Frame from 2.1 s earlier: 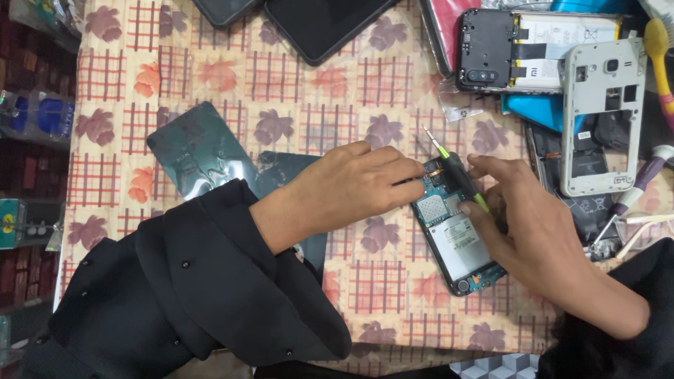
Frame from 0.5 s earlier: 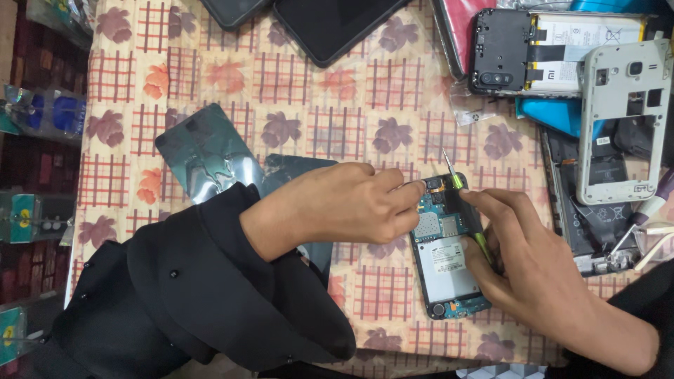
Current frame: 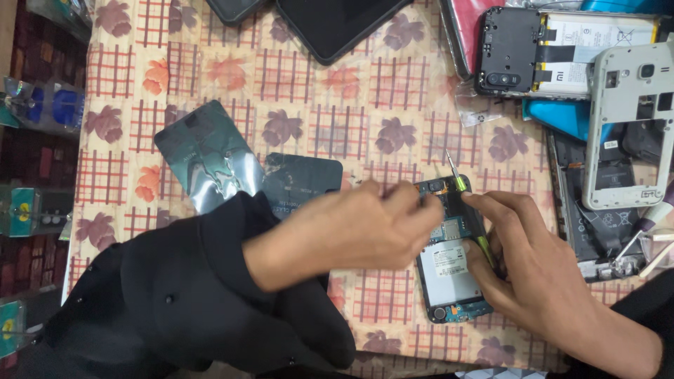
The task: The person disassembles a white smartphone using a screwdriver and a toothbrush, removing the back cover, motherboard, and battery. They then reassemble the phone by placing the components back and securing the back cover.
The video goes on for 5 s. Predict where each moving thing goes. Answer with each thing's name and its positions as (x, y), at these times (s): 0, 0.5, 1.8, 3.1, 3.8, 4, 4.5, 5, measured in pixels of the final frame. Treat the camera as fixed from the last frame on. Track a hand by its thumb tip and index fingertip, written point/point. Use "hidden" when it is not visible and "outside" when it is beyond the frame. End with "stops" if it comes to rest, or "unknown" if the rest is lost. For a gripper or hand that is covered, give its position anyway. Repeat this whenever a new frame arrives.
green and black screwdriver: (471, 215) (467, 216) (470, 214) hidden outside (652, 97) (639, 104) (561, 187)
white phone back frame: (630, 126) (630, 126) (630, 126) (630, 126) (587, 125) (540, 135) (555, 168) (494, 255)
left hand: (405, 220)/(393, 202) (410, 219)/(400, 206) (421, 209)/(408, 186) (414, 198)/(416, 191) (391, 207)/(407, 185) (409, 210)/(410, 190) (409, 237)/(406, 194) (412, 228)/(424, 179)
right hand: (471, 251)/(474, 197) (466, 253)/(470, 199) (471, 250)/(475, 199) (671, 106)/outside (637, 117)/(658, 90) (603, 131)/(659, 81) (569, 147)/(658, 86) (522, 242)/(578, 165)

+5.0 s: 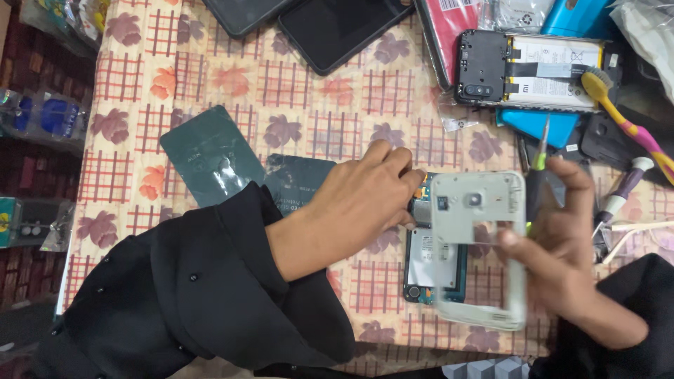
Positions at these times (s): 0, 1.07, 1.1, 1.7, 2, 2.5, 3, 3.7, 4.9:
green and black screwdriver: (535, 184) (490, 193) (490, 194) (498, 214) (497, 215) (494, 208) (491, 205) (502, 197) (519, 212)
white phone back frame: (479, 249) (444, 239) (444, 239) (439, 243) (434, 243) (453, 264) (451, 263) (458, 258) (462, 265)
left hand: (405, 225)/(414, 179) (415, 234)/(432, 162) (416, 235)/(432, 162) (413, 233)/(431, 167) (424, 221)/(431, 165) (452, 235)/(471, 200) (448, 230)/(461, 202) (452, 232)/(469, 208) (462, 244)/(479, 214)
right hand: (503, 234)/(548, 165) (457, 242)/(472, 189) (456, 242)/(471, 189) (463, 253)/(464, 201) (466, 249)/(470, 200) (493, 249)/(497, 200) (492, 246)/(494, 200) (504, 244)/(507, 195) (506, 254)/(528, 210)

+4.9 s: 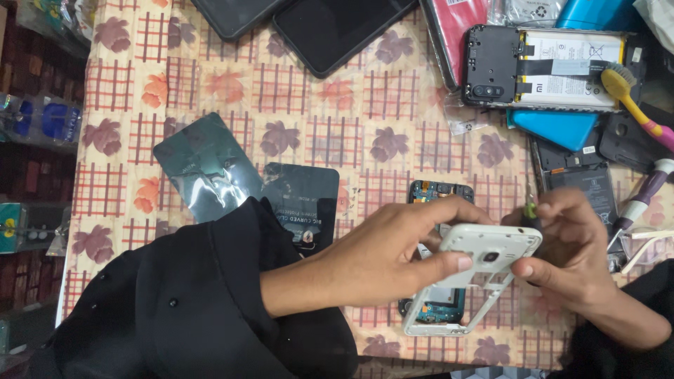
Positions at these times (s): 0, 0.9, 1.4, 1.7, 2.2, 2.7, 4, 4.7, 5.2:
green and black screwdriver: (532, 219) (515, 205) (492, 196) (491, 196) (489, 209) (489, 216) hidden (510, 221) (514, 223)
white phone back frame: (470, 277) (438, 249) (438, 252) (440, 252) (439, 247) (439, 246) (440, 241) (435, 248) (463, 258)
phone body with blue motherboard: (437, 253) (437, 253) (437, 253) (437, 253) (437, 253) (437, 253) (437, 253) (438, 259) (467, 272)
left hand: (470, 260)/(489, 226) (429, 223)/(437, 174) (411, 331)/(423, 180) (426, 327)/(423, 180) (426, 322)/(436, 181) (409, 336)/(466, 197) (400, 317)/(447, 184) (419, 255)/(423, 171) (456, 269)/(483, 188)
right hand: (518, 264)/(542, 216) (473, 224)/(505, 180) (462, 299)/(470, 202) (467, 301)/(469, 198) (460, 322)/(467, 195) (464, 330)/(467, 196) (453, 308)/(460, 192) (478, 238)/(488, 188) (482, 241)/(473, 202)

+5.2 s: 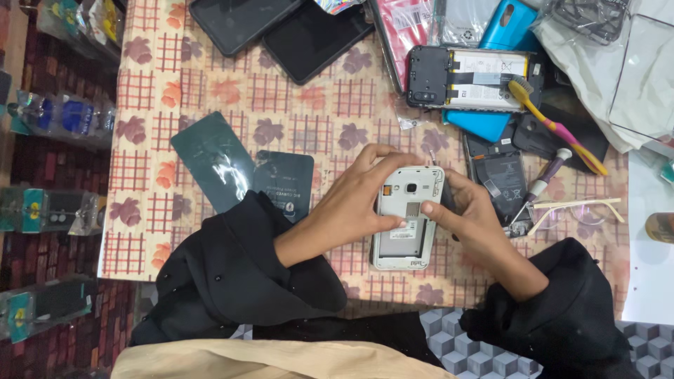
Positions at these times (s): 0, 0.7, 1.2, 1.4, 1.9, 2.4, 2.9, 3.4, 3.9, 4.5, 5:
green and black screwdriver: (447, 192) (458, 187) (467, 188) (469, 188) (473, 193) (467, 197) (472, 195) (473, 195) (464, 200) (477, 205) (454, 217)
white phone back frame: (408, 218) (415, 221) (420, 224) (424, 225) (424, 227) (385, 154) (407, 174) (416, 173) (416, 164) (444, 201) (410, 218)
phone body with blue motherboard: (406, 224) (413, 226) (420, 229) (422, 230) (421, 232) (388, 160) (410, 179) (418, 179) (417, 170) (439, 207) (406, 223)
left hand: (401, 224)/(417, 163) (407, 197)/(408, 177) (407, 206)/(413, 180) (413, 212)/(416, 188) (410, 214)/(418, 188) (350, 147)/(349, 126) (409, 223)/(411, 204) (418, 233)/(415, 229) (406, 217)/(403, 222) (413, 241)/(391, 243) (403, 193)/(405, 199)
right hand: (422, 206)/(418, 178) (439, 192)/(436, 192) (445, 193)/(443, 188) (445, 194)/(443, 189) (448, 201)/(448, 197) (452, 208)/(440, 205) (449, 200)/(445, 196) (454, 201)/(446, 207) (454, 203)/(447, 215) (458, 211)/(452, 220) (436, 232)/(425, 214)

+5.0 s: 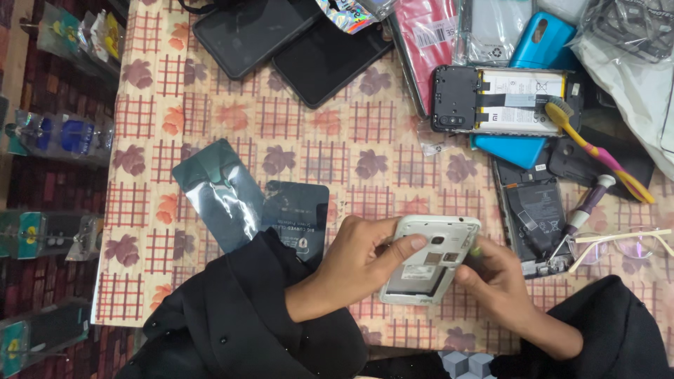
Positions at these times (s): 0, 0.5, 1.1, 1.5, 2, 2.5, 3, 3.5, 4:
green and black screwdriver: (476, 254) (493, 259) (498, 245) (490, 247) (490, 240) (486, 254) (495, 230) (494, 246) (483, 268)
white phone back frame: (429, 259) (423, 297) (444, 280) (441, 283) (442, 279) (423, 288) (442, 263) (436, 271) (423, 288)
phone body with blue motherboard: (424, 266) (418, 305) (441, 289) (440, 291) (440, 286) (419, 296) (437, 271) (428, 278) (415, 296)
left hand: (422, 240)/(424, 242) (427, 267)/(432, 263) (430, 267)/(437, 249) (424, 262)/(426, 247) (425, 247)/(431, 252) (416, 239)/(411, 250) (421, 249)/(419, 254) (423, 247)/(429, 241) (412, 256)/(415, 255)
right hand: (456, 270)/(443, 248) (466, 273)/(461, 268) (484, 252)/(462, 248) (473, 253)/(459, 247) (488, 248)/(465, 236) (467, 263)/(458, 259) (495, 241)/(469, 229) (473, 274)/(469, 259) (463, 317)/(460, 274)

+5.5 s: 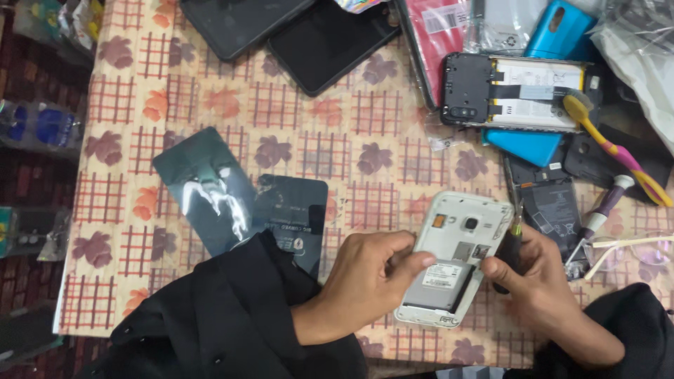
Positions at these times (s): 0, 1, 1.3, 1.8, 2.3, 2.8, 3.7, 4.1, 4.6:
green and black screwdriver: (510, 247) (508, 227) (468, 242) (453, 253) (470, 199) (540, 224) (519, 242) (531, 262) (533, 250)
white phone back frame: (454, 259) (460, 230) (426, 246) (405, 246) stops
phone body with blue motherboard: (449, 267) (455, 242) (423, 255) (403, 256) stops
left hand: (431, 259)/(410, 271) (436, 283)/(419, 265) (333, 180)/(334, 173) (335, 179)/(330, 181) (358, 200)/(351, 188) (391, 219)/(385, 204) (406, 244)/(403, 226) (407, 262)/(406, 244) (410, 270)/(412, 250)
right hand: (485, 261)/(481, 230) (469, 241)/(497, 188) (440, 250)/(465, 197) (426, 262)/(431, 198) (481, 196)/(465, 168) (498, 226)/(496, 214) (481, 241)/(586, 185) (478, 264)/(485, 251) (494, 260)/(515, 227)

